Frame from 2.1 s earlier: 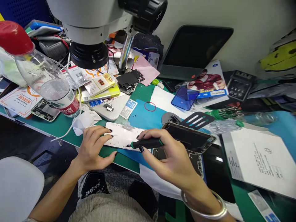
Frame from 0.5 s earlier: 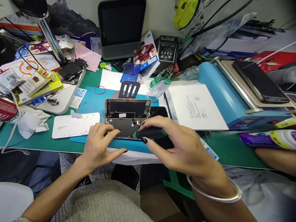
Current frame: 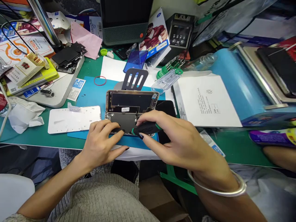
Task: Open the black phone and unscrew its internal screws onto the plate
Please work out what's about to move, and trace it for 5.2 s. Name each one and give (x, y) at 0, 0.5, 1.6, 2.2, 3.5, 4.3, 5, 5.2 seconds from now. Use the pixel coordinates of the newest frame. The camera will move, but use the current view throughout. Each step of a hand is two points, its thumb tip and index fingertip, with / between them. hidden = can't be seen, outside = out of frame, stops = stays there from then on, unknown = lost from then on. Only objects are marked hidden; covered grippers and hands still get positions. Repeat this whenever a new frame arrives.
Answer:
black and green screwdriver: (144, 129) (142, 128) (145, 131) (136, 134) (140, 132) (138, 131) (145, 132) (147, 128)
black phone with detached screen: (128, 114) (128, 114) (128, 113) (125, 119) (124, 118) (125, 120) (129, 125) (132, 121)
left hand: (126, 145)/(123, 133) (126, 138)/(125, 129) (110, 93)/(115, 89) (109, 108)/(115, 106) (108, 128)/(115, 107) (111, 127)/(117, 107) (134, 138)/(142, 129) (137, 137)/(144, 124)
right hand: (145, 133)/(136, 126) (136, 131)/(135, 128) (141, 131)/(134, 121) (135, 128)/(140, 122) (135, 130)/(138, 120) (139, 133)/(132, 121) (143, 134)/(148, 128) (142, 130)/(151, 121)

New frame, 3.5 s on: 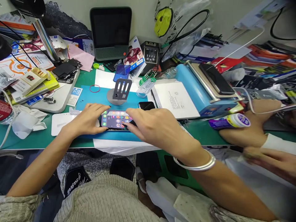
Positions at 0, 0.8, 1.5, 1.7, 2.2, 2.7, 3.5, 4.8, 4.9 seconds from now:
black and green screwdriver: (132, 123) (131, 123) (136, 123) (137, 120) (137, 122) (138, 119) (138, 118) hidden hidden
black phone with detached screen: (118, 120) (119, 120) (124, 124) (126, 121) (126, 124) (125, 121) (127, 121) (125, 120) (125, 121)
left hand: (107, 127)/(111, 109) (109, 124)/(112, 109) (128, 130)/(133, 121) (130, 128)/(134, 117) (129, 132)/(141, 115) (133, 130)/(140, 110) (131, 128)/(141, 110) (135, 128)/(143, 110) (133, 127)/(142, 111)
right hand: (128, 122)/(129, 116) (131, 124)/(126, 117) (135, 124)/(137, 121) (133, 121)/(139, 115) (134, 124)/(132, 118) (133, 116)/(143, 118) (133, 120)/(135, 114) (133, 115)/(141, 120) (130, 114)/(141, 119)

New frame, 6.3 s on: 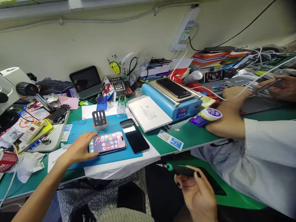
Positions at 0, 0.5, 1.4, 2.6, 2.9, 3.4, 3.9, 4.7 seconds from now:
black and green screwdriver: (179, 170) (173, 171) (161, 174) (152, 172) (152, 173) (154, 179) (152, 177) (144, 174)
left hand: (97, 153)/(98, 134) (95, 151)/(98, 134) (94, 133)/(94, 136) (91, 132)/(91, 133) (90, 129)/(91, 132) (92, 130)/(93, 134) (91, 130)/(93, 131) (91, 131)/(94, 128)

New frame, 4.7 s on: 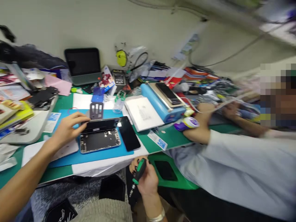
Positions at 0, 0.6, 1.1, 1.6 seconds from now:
right hand: (147, 160)/(141, 165) (108, 105)/(107, 101) (101, 106)/(99, 105) (103, 110)/(99, 108)

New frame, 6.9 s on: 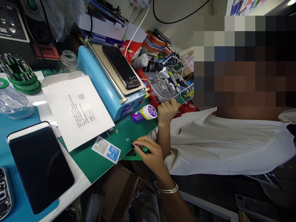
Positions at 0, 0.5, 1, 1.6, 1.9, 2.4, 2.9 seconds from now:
black and green screwdriver: (144, 149) (150, 213) outside hidden hidden hidden hidden
right hand: (135, 144)/(132, 146) (165, 203)/(145, 200) outside unknown

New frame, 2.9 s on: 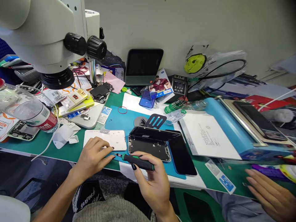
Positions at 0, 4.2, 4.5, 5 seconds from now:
black and green screwdriver: (136, 162) (166, 193) (225, 190) (214, 165)
left hand: (112, 154)/(112, 150) (158, 156)/(163, 156) (149, 160)/(145, 149) (164, 172)/(162, 149)
right hand: (136, 165)/(139, 158) (181, 205)/(171, 190) (230, 197)/(223, 185) (214, 169)/(218, 159)

